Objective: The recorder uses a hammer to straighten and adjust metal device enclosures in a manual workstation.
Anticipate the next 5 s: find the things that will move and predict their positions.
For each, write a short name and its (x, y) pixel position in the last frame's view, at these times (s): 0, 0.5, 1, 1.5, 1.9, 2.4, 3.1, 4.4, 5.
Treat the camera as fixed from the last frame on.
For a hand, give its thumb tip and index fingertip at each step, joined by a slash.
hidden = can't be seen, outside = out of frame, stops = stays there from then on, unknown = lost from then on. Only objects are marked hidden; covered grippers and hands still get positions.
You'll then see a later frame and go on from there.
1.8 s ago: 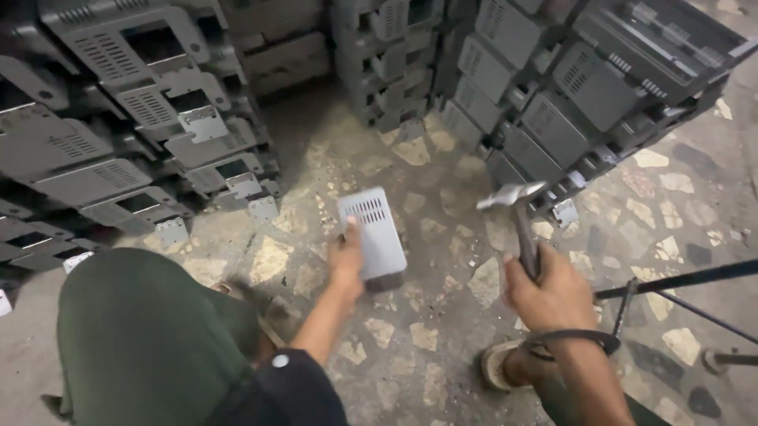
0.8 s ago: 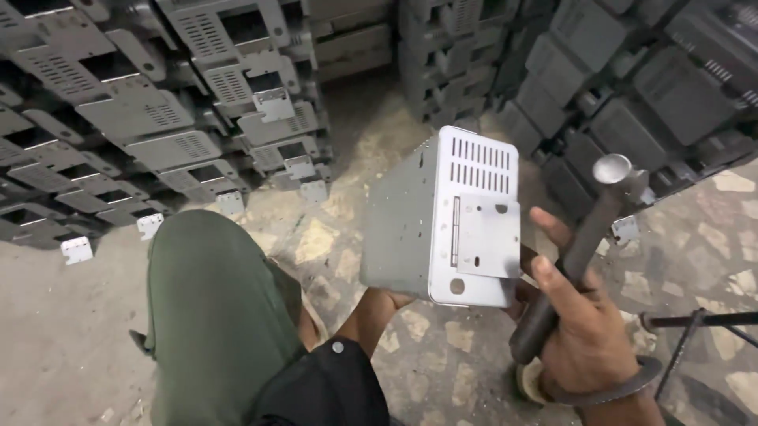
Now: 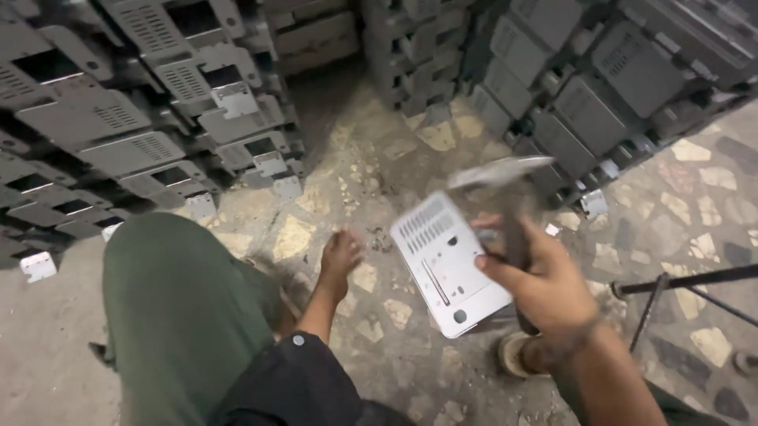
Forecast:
hammer with steel head and dark handle: (513, 219) (449, 254) (486, 171) (499, 151) (508, 133) (547, 129) (528, 127) (432, 125) (566, 94)
gray vented metal enclosure: (452, 263) (447, 295) (395, 220) (389, 175) (404, 180) (403, 166) (402, 163) (361, 66) (352, 64)
left hand: (354, 229)/(354, 230) (426, 287)/(448, 262) (413, 198)/(404, 203) (388, 132)/(392, 151) (416, 133)/(405, 154) (415, 114)/(408, 135) (412, 110)/(405, 132) (303, 21)/(334, 38) (284, 11)/(318, 29)
right hand: (476, 271)/(482, 228) (471, 286)/(458, 253) (477, 215)/(481, 188) (489, 181)/(502, 151) (513, 158)/(526, 122) (537, 159)/(561, 119) (516, 164)/(539, 119) (435, 177)/(450, 110) (523, 161)/(583, 92)

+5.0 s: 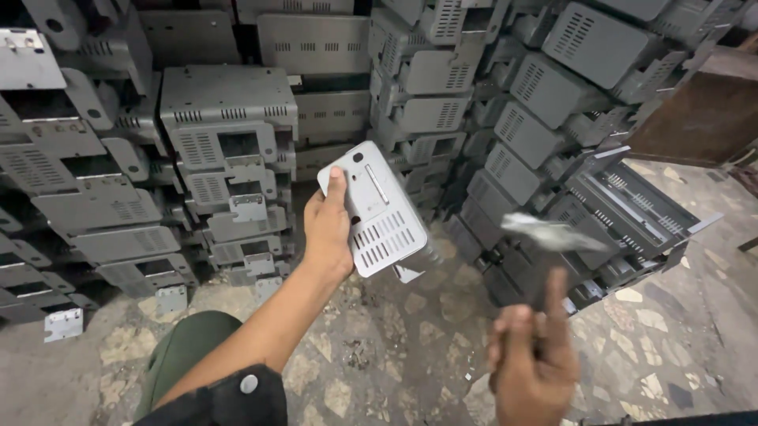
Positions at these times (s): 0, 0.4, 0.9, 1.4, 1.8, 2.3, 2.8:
hammer with steel head and dark handle: (545, 272) (514, 283) (537, 292) (462, 283) (529, 270) (474, 281) (499, 275)
left hand: (334, 173)/(353, 184) (329, 176)/(351, 186) (335, 185)/(356, 197) (329, 191)/(350, 203) (336, 183)/(354, 190) (329, 180)/(347, 189) (324, 181)/(343, 188)
right hand: (515, 317)/(557, 274) (486, 327)/(532, 281) (491, 320)/(549, 286) (452, 319)/(485, 277) (498, 305)/(536, 260) (460, 318)/(487, 267) (470, 315)/(515, 267)

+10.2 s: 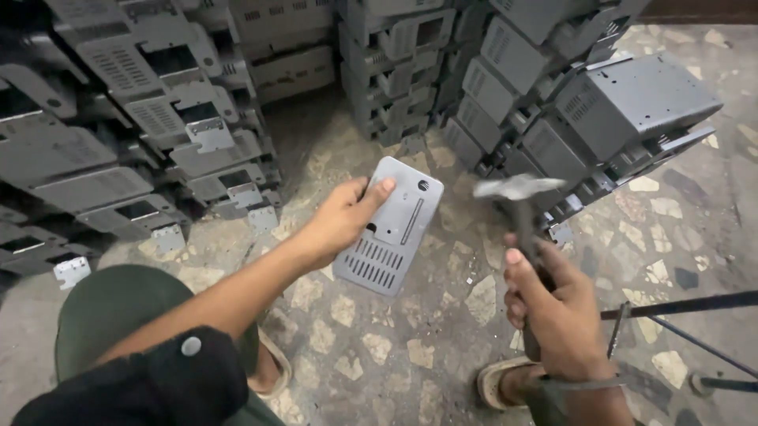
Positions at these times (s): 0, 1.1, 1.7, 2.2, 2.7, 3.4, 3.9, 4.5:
hammer with steel head and dark handle: (523, 231) (571, 213) (571, 207) (516, 211) (518, 233) (513, 228) (535, 242) (510, 214)
gray vented metal enclosure: (388, 225) (413, 227) (403, 228) (400, 222) (371, 181) (364, 171) (370, 175) (362, 160)
left hand: (386, 185)/(383, 213) (417, 183)/(409, 204) (408, 186)/(402, 204) (393, 182)/(395, 197) (325, 137)/(343, 151) (314, 131)/(331, 149) (315, 135)/(338, 151) (312, 120)/(334, 137)
right hand: (514, 260)/(505, 241) (538, 216)/(537, 233) (531, 217)/(533, 233) (482, 232)/(487, 238) (477, 247)/(488, 250) (473, 242)/(481, 241) (490, 234)/(502, 232) (472, 239)/(476, 242)

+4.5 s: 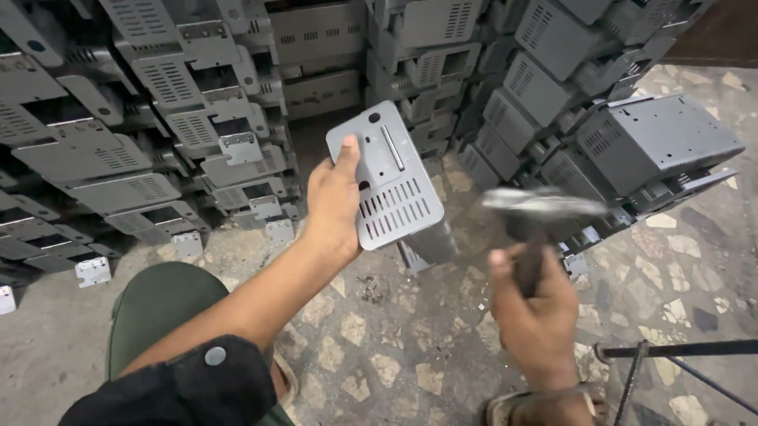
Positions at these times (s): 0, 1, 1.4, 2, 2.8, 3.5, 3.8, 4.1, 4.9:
hammer with steel head and dark handle: (533, 243) (489, 254) (489, 260) (514, 246) (501, 248) (484, 305) (506, 294) (596, 286) (613, 285)
gray vented metal enclosure: (388, 182) (386, 184) (383, 185) (388, 176) (387, 176) (394, 274) (432, 302) (529, 248) (376, 186)
left hand: (346, 143)/(363, 160) (339, 147)/(359, 162) (337, 145)/(358, 162) (348, 138)/(367, 149) (348, 137)/(367, 150) (438, 213)/(388, 239) (419, 195)/(404, 199) (397, 211)/(394, 237) (369, 158)/(365, 161)
right hand: (495, 265)/(499, 268) (460, 265)/(472, 270) (477, 269)/(488, 280) (478, 264)/(483, 263) (469, 264)/(472, 273) (453, 315)/(431, 282) (489, 285)/(475, 294) (612, 251)/(600, 249) (561, 254)/(561, 243)

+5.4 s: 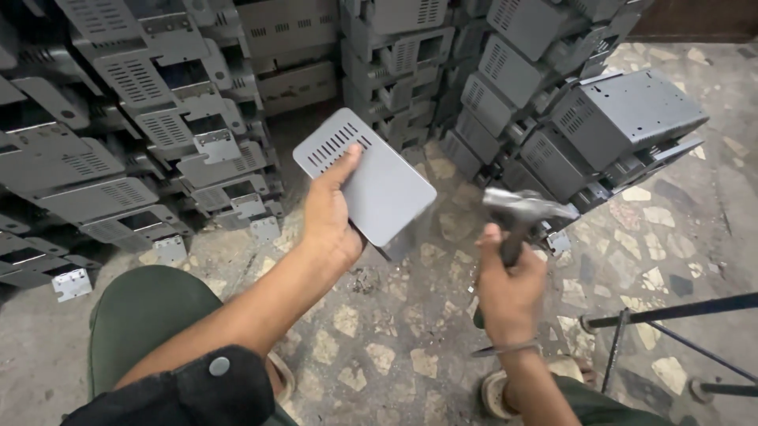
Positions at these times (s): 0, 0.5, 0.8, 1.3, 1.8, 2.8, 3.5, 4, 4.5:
hammer with steel head and dark handle: (516, 234) (491, 233) (547, 237) (490, 237) (508, 235) (497, 244) (495, 240) (528, 231) (523, 221)
gray vented metal enclosure: (367, 180) (375, 177) (379, 176) (375, 183) (374, 188) (374, 185) (375, 183) (386, 197) (410, 255)
left hand: (357, 151)/(349, 156) (372, 147)/(366, 151) (370, 152)/(376, 149) (364, 159)/(374, 156) (350, 154)/(366, 153) (359, 153)/(370, 154) (365, 152)/(363, 154) (376, 153)/(378, 163) (441, 208)/(419, 226)
right hand: (487, 231)/(476, 251) (469, 232)/(473, 263) (513, 226)/(497, 244) (470, 245)/(476, 267) (481, 233)/(474, 252) (485, 246)/(491, 277) (476, 238)/(474, 261) (500, 228)/(490, 240) (504, 221)/(508, 243)

